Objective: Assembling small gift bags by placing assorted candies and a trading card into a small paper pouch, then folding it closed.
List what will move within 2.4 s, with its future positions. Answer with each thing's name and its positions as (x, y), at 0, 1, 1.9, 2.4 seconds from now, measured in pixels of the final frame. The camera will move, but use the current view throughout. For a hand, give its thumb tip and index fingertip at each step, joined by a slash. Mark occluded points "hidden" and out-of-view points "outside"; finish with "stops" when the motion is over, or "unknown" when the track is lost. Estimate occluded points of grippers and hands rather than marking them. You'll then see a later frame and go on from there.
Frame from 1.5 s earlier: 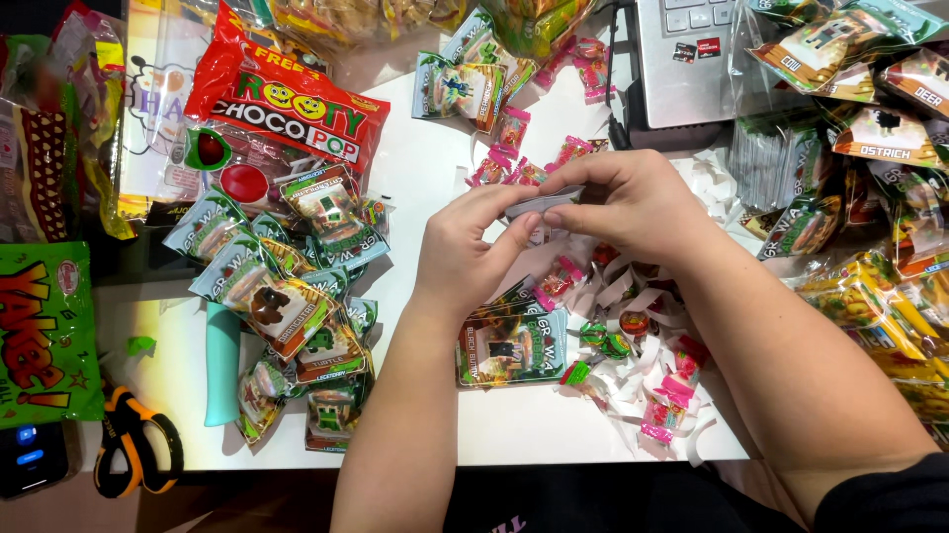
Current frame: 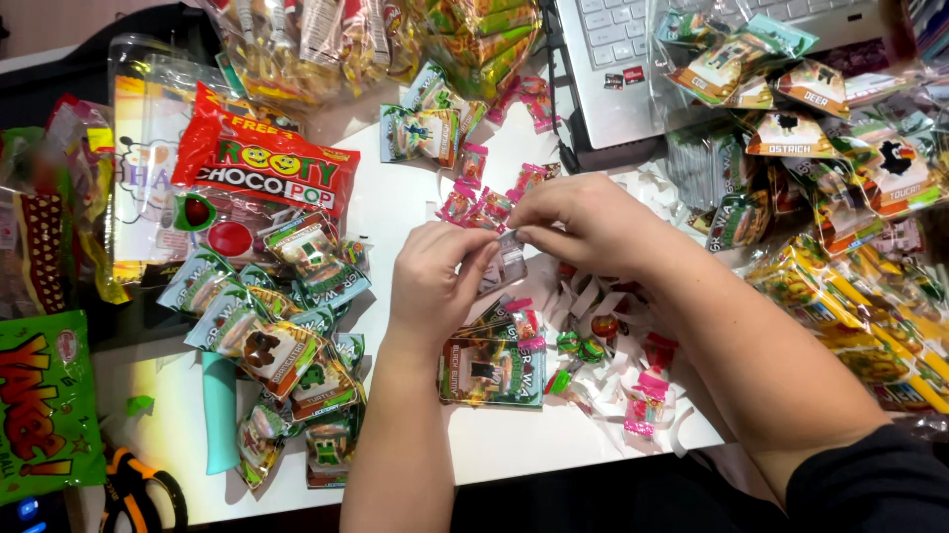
small green printed pouch with blue figure: (504, 252) (512, 254) (528, 213) (513, 223)
left hand: (495, 241)/(499, 236) (512, 249)/(508, 241) (508, 236)/(508, 224) (473, 223)/(486, 227)
right hand: (519, 228)/(511, 231) (525, 234)/(528, 232) (528, 254)/(534, 178) (522, 259)/(542, 214)

